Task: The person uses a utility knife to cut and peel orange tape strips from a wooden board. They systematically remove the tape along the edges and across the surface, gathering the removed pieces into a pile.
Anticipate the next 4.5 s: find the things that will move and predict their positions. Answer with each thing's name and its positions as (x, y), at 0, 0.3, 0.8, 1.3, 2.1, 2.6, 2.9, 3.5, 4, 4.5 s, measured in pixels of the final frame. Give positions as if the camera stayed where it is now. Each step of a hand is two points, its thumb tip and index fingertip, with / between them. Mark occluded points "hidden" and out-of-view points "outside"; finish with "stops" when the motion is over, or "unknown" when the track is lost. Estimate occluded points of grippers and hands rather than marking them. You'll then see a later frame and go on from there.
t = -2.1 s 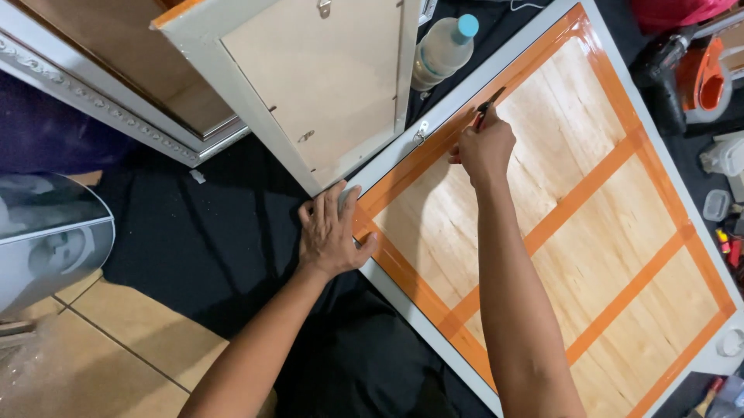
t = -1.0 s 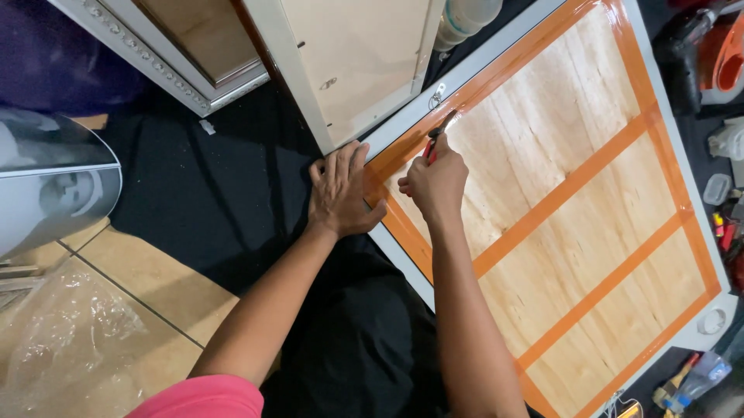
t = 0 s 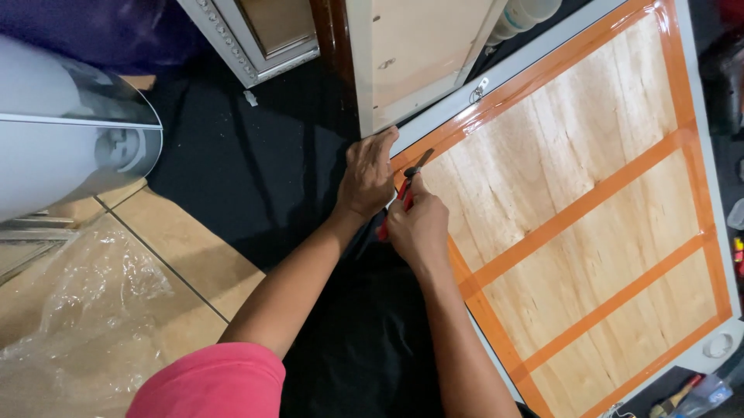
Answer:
red utility knife: (405, 189) (397, 197) (386, 203) (389, 203) (388, 204) (395, 202) (395, 207) (395, 210) (412, 226) (592, 373)
left hand: (384, 158)/(398, 131) (382, 158)/(398, 130) (377, 156)/(396, 130) (380, 153)/(400, 127) (379, 157)/(399, 130) (385, 161)/(403, 134) (385, 160)/(401, 134) (389, 161)/(400, 135) (389, 156)/(401, 135) (423, 174)/(413, 150)
right hand: (400, 205)/(415, 178) (389, 209)/(405, 181) (377, 215)/(396, 187) (381, 216)/(399, 187) (386, 214)/(402, 184) (394, 212)/(413, 187) (392, 191)/(408, 172) (381, 198)/(392, 178) (406, 213)/(409, 189) (596, 369)/(578, 378)

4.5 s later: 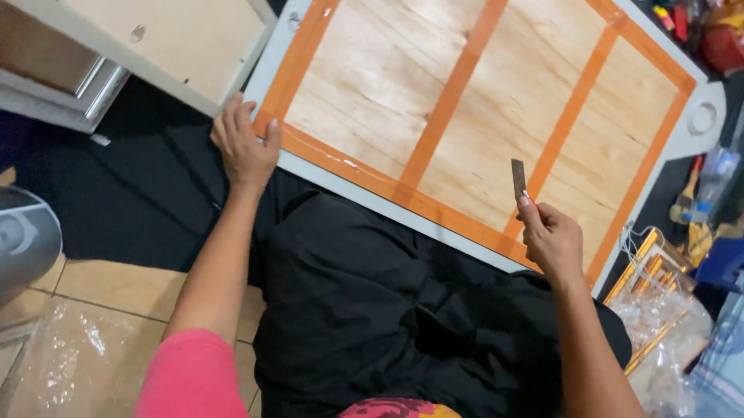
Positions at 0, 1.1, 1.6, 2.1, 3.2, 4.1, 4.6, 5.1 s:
red utility knife: (525, 206) (594, 189) (534, 37) outside outside outside outside outside
left hand: (275, 119)/(254, 104) (459, 112)/(446, 78) outside unknown
right hand: (523, 200)/(520, 218) (590, 194)/(589, 185) (538, 56)/(531, 36) outside outside outside outside outside

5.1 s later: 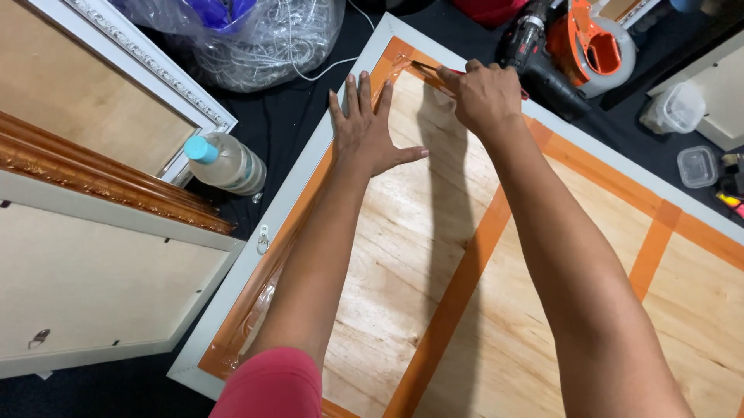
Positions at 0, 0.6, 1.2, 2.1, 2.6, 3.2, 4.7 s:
red utility knife: (462, 79) (499, 93) (550, 121) (593, 157) (617, 160) (677, 194) (742, 240)
left hand: (430, 152)/(387, 78) (430, 151)/(387, 78) (431, 150)/(385, 77) (442, 156)/(418, 103) (534, 230)/(517, 163) (536, 229)/(519, 161) (611, 271)/(581, 190)
right hand: (464, 92)/(439, 70) (513, 97)/(476, 87) (536, 135)/(530, 116) (586, 169)/(561, 155) (607, 163)/(587, 153) (671, 196)/(646, 183) (737, 242)/(718, 225)

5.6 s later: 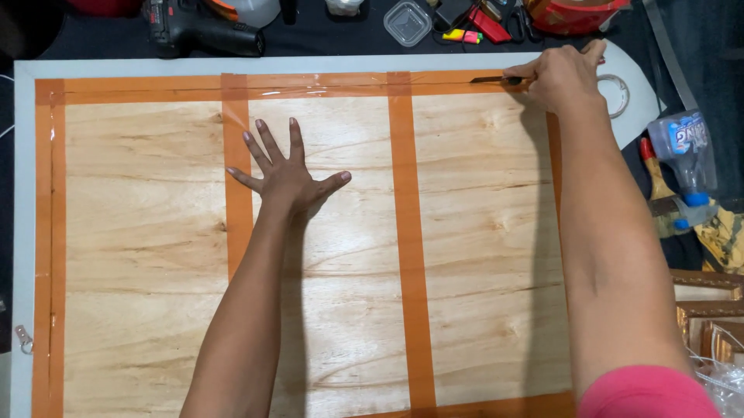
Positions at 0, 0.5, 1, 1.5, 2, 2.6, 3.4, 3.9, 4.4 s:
red utility knife: (528, 77) (549, 71) (588, 76) (599, 74) (612, 75) (606, 73) (514, 336) outside (393, 403)
left hand: (353, 178)/(291, 120) (352, 179)/(290, 121) (353, 178)/(290, 121) (353, 177)/(290, 121) (353, 177)/(290, 120) (354, 177)/(290, 120) (329, 189)/(289, 143) outside/(254, 407) (226, 391)/(219, 352)
right hand: (523, 79)/(512, 76) (554, 79)/(531, 71) (591, 79)/(564, 72) (603, 80)/(581, 72) (609, 89)/(591, 74) (601, 88)/(584, 72) (514, 344)/(525, 301) (361, 408)/(374, 388) (388, 386)/(393, 389)

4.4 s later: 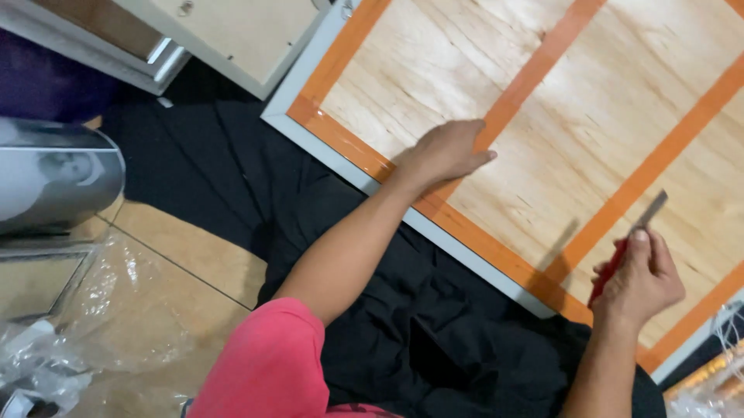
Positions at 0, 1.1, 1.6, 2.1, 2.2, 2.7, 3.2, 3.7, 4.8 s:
red utility knife: (624, 248) (613, 263) (583, 280) (557, 257) (562, 245) (560, 236) (556, 234) (550, 234) (528, 244)
left hand: (494, 156)/(480, 129) (461, 231)/(478, 191) (460, 218)/(479, 159) (467, 157)/(459, 101) (454, 120)/(438, 69) (315, 99)/(297, 110) (333, 138)/(295, 104) (323, 127)/(305, 104) (394, 106)/(389, 70)
right hand: (636, 235)/(635, 240) (620, 253)/(640, 244) (592, 266)/(593, 255) (562, 240)/(551, 244) (570, 236)/(560, 229) (552, 237)/(554, 231) (550, 239)/(555, 231) (546, 241)/(549, 229) (528, 244)/(528, 233)

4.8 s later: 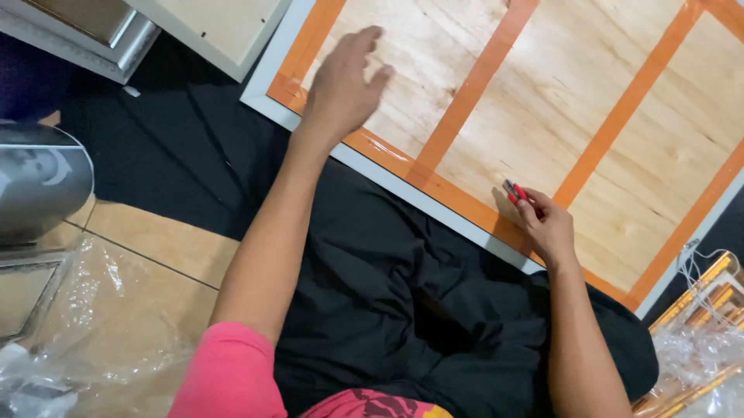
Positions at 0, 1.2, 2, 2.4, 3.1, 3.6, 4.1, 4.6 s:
red utility knife: (521, 199) (307, 90) (308, 112) (319, 90) (316, 110) (327, 106) (333, 100) (335, 100)
left hand: (389, 66)/(380, 29) (285, 104)/(263, 76) (283, 103)/(269, 74) (283, 103)/(273, 86) stops
right hand: (521, 198)/(519, 189) (297, 100)/(303, 83) (308, 118)/(314, 103) (319, 103)/(322, 81) (312, 109)/(315, 95) (326, 107)/(340, 125) (328, 103)/(351, 118) (329, 99)/(350, 110)

